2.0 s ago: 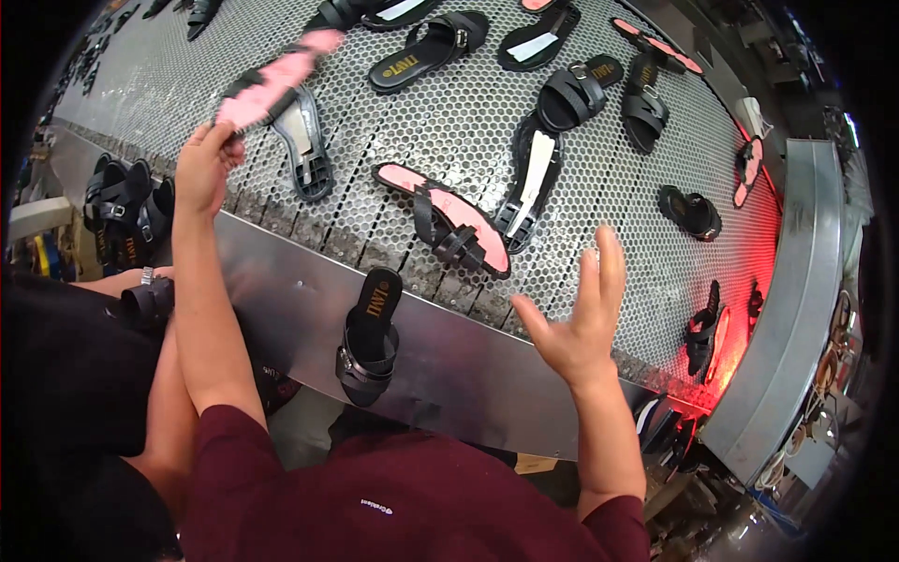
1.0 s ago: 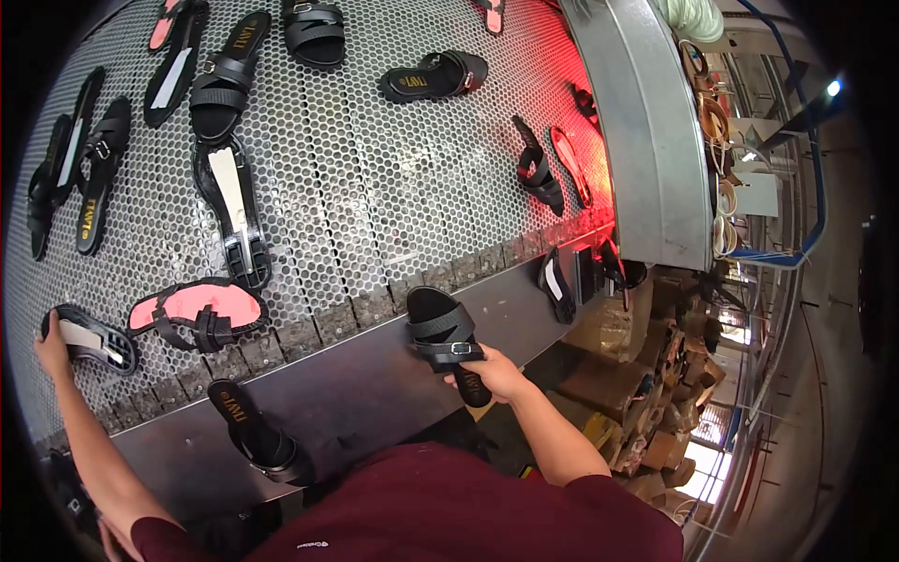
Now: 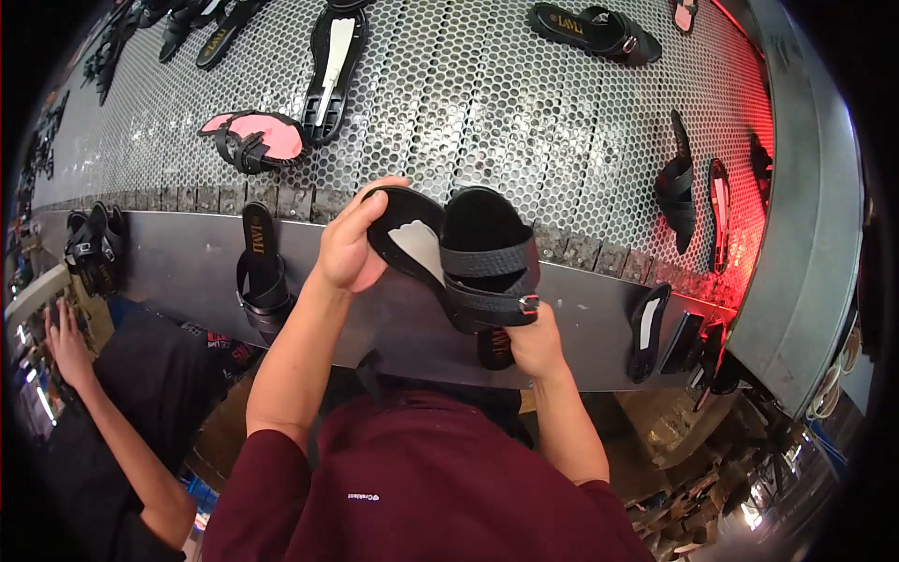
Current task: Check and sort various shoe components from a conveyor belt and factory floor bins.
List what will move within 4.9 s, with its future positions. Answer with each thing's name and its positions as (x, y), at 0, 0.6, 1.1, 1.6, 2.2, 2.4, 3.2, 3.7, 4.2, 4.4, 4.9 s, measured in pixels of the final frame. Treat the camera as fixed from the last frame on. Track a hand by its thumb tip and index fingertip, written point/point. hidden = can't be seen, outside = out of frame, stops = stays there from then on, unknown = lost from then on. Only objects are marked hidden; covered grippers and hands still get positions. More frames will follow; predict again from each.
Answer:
black buckled sandal upper with pink underside: (490, 271) (468, 274) (487, 282) (488, 290) (510, 304) (526, 291) (534, 290) (573, 304) (601, 311) (607, 311) (619, 314)
black sole with white strip: (416, 253) (451, 271) (467, 278) (466, 287) (481, 300) (497, 291) (500, 292) (526, 301) (561, 308) (570, 309) (591, 313)
left hand: (376, 197)/(401, 177) (447, 237)/(451, 181) (461, 243)/(466, 197) (461, 249)/(466, 217) (474, 262)/(473, 240) (457, 253)/(456, 243) (487, 329)/(496, 274) (534, 335)/(571, 300) (546, 334)/(585, 299) (550, 336)/(588, 300) (563, 336)/(598, 300)
right hand: (496, 304)/(487, 300) (480, 312)/(472, 303) (490, 312)/(483, 304) (491, 319)/(487, 313) (502, 324)/(501, 318) (517, 315)/(513, 312) (548, 317)/(546, 319) (557, 330)/(582, 289) (567, 344)/(583, 294) (570, 344)/(585, 294) (586, 329)/(600, 292)

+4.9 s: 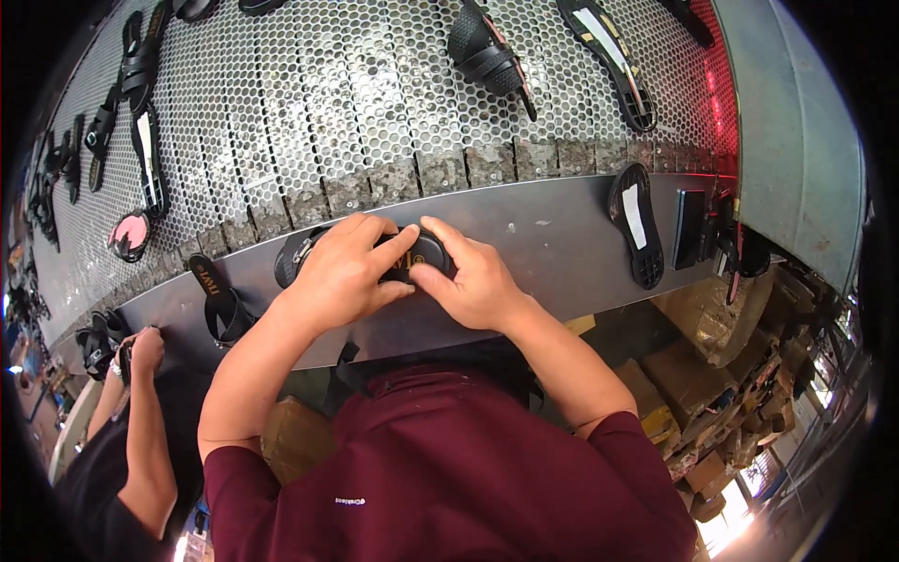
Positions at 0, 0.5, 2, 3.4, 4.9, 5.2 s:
black buckled sandal upper with pink underside: (368, 257) (406, 275) (467, 232) outside stops
black sole with white strip: (368, 261) (406, 275) (467, 235) outside stops
black buckled sandal upper with pink underside: (129, 235) (129, 235) (129, 235) (133, 236) (577, 220) (582, 227)
black sole with white strip: (148, 159) (148, 159) (148, 159) (148, 159) (148, 159) (488, 215)
left hand: (398, 289)/(415, 233) (423, 280)/(417, 231) (452, 327)/(455, 293) (118, 264)/(118, 249) (529, 281)/(502, 244) (490, 182)/(462, 162)
right hand: (421, 272)/(428, 219) (461, 255)/(459, 207) (486, 228)/(469, 229) (371, 229)/(362, 128) (586, 246)/(576, 239) (590, 256)/(581, 255)

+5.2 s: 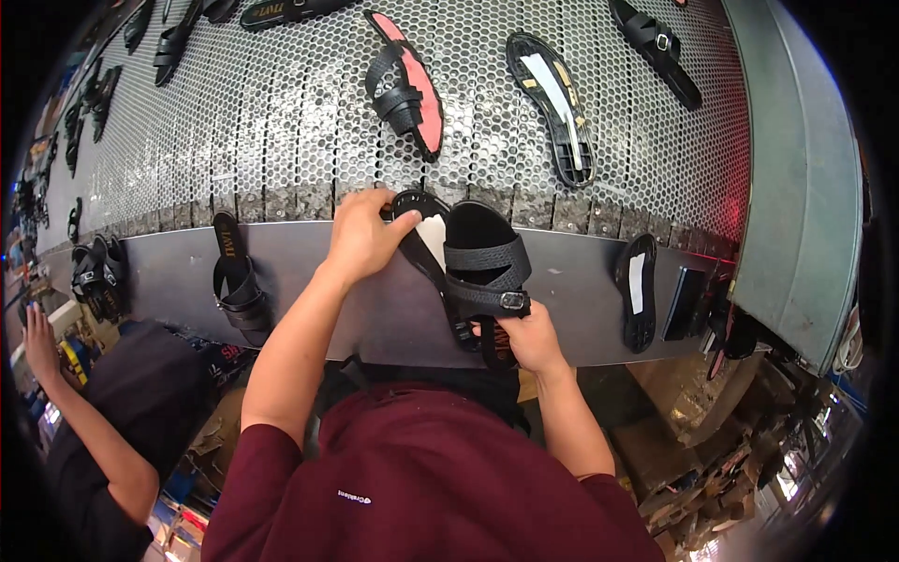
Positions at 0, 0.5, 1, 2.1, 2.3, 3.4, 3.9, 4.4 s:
black buckled sandal upper with pink underside: (486, 277) (466, 281) (468, 274) (474, 284) (476, 296) (500, 275) (502, 282) (537, 287)
black sole with white strip: (433, 256) (429, 250) (453, 278) (447, 289) (443, 298) (460, 282) (458, 285) (465, 289)
left hand: (406, 218)/(387, 196) (414, 229)/(425, 180) (442, 226)/(444, 187) (452, 246)/(450, 216) (456, 257)/(453, 233) (434, 265)/(430, 265) (524, 329)/(561, 291) (540, 320)/(578, 286)
right hand: (492, 309)/(483, 306) (479, 312)/(472, 309) (481, 311)/(476, 312) (490, 317)/(485, 315) (487, 323)/(486, 320) (542, 308)/(539, 305) (548, 315)/(547, 312) (558, 331)/(579, 278)

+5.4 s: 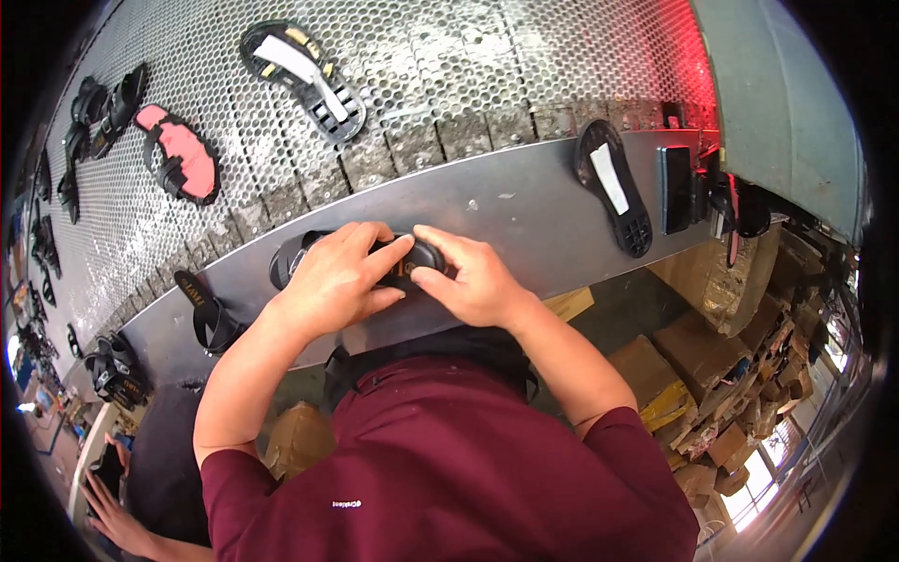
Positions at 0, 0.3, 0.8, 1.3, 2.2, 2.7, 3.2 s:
black buckled sandal upper with pink underside: (360, 261) (378, 265) (411, 255) (429, 252) (476, 204) (473, 210) outside
black sole with white strip: (360, 266) (378, 268) (412, 257) (429, 253) (478, 207) (476, 212) outside
left hand: (387, 295)/(407, 240) (400, 294)/(412, 235) (412, 236)/(410, 224) (418, 210)/(416, 206) (452, 274)/(455, 255) (458, 269)/(464, 252) (257, 44)/(229, 36)
right hand: (419, 280)/(419, 232) (431, 263)/(429, 225) (452, 233)/(441, 206) (447, 237)/(448, 251) (482, 220)/(466, 209) (485, 217)/(470, 208) (385, 179)/(399, 105)

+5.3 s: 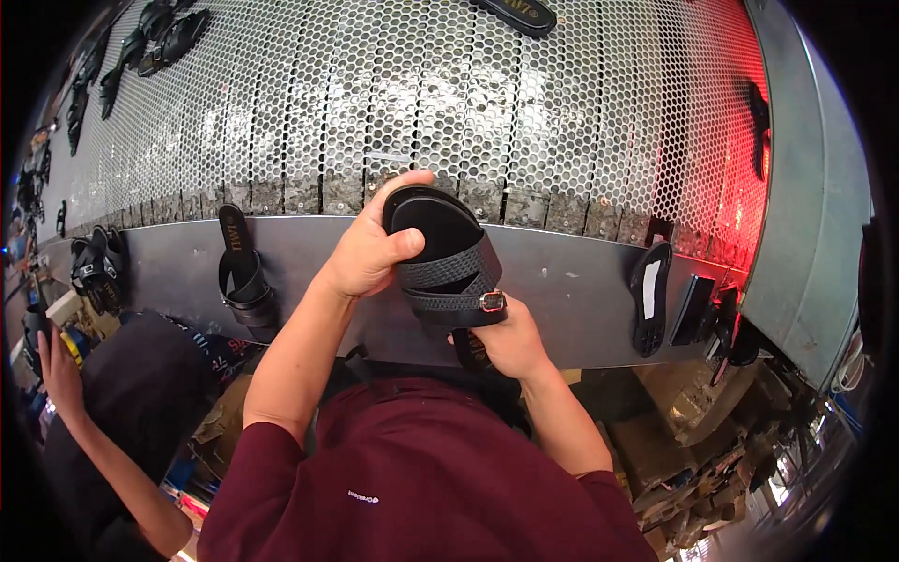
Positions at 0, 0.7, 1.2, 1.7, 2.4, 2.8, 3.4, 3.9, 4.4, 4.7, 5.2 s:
black buckled sandal upper with pink underside: (449, 274) (463, 273) (458, 284) (454, 298) (510, 267) (501, 265) (502, 269) (523, 279) (537, 286) (544, 285) (560, 298)
black sole with white strip and yellow patches: (435, 264) (454, 272) (451, 283) (452, 292) (500, 273) (492, 270) (490, 271) (519, 281) (533, 289) (541, 288) (559, 299)
left hand: (416, 237)/(424, 172) (444, 233)/(446, 186) (438, 247)/(442, 213) (445, 249)/(442, 238) (464, 239)/(457, 239) (443, 245)/(441, 246) (518, 315)/(557, 279) (531, 314)/(574, 280) (541, 317)/(586, 284) (548, 316)/(593, 283) (579, 324)/(611, 281)
right hand: (461, 315)/(461, 310) (475, 310)/(472, 305) (476, 316)/(475, 307) (474, 318)/(477, 306) (531, 302)/(523, 294) (538, 295)/(533, 285) (551, 308)/(554, 304) (557, 329)/(578, 276) (570, 337)/(585, 278) (577, 335)/(594, 278) (605, 313)/(607, 282)

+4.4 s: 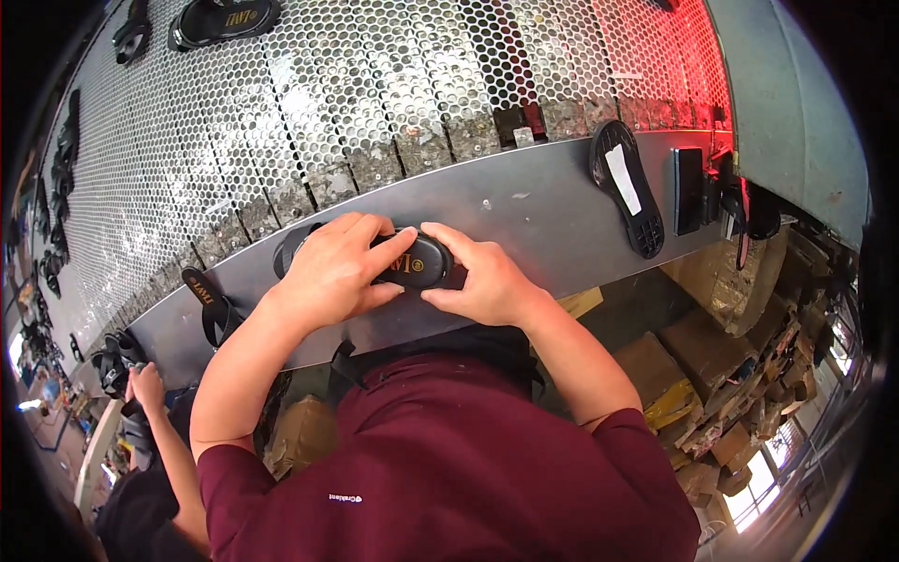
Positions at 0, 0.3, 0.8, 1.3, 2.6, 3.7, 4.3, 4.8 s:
black buckled sandal upper with pink underside: (365, 257) (372, 254) (394, 261) (441, 259) (507, 214) outside stops
black sole with white strip and yellow patches: (365, 261) (372, 258) (394, 262) (442, 259) (509, 217) outside stops
black sole with white strip: (627, 188) (627, 188) (627, 188) (627, 188) (627, 188) (469, 191) (457, 203) (468, 211)
left hand: (384, 287)/(412, 234) (392, 283)/(421, 229) (419, 282)/(438, 219) (454, 219)/(455, 219) (489, 284)/(493, 266) (553, 136)/(538, 119) (536, 136)/(532, 139) (553, 142)/(546, 143)
right hand: (431, 295)/(426, 223) (436, 291)/(433, 220) (461, 255)/(453, 217) (488, 243)/(475, 210) (518, 223)/(504, 207) (662, 221)/(680, 209) (727, 229)/(733, 224) (726, 166)/(726, 160)

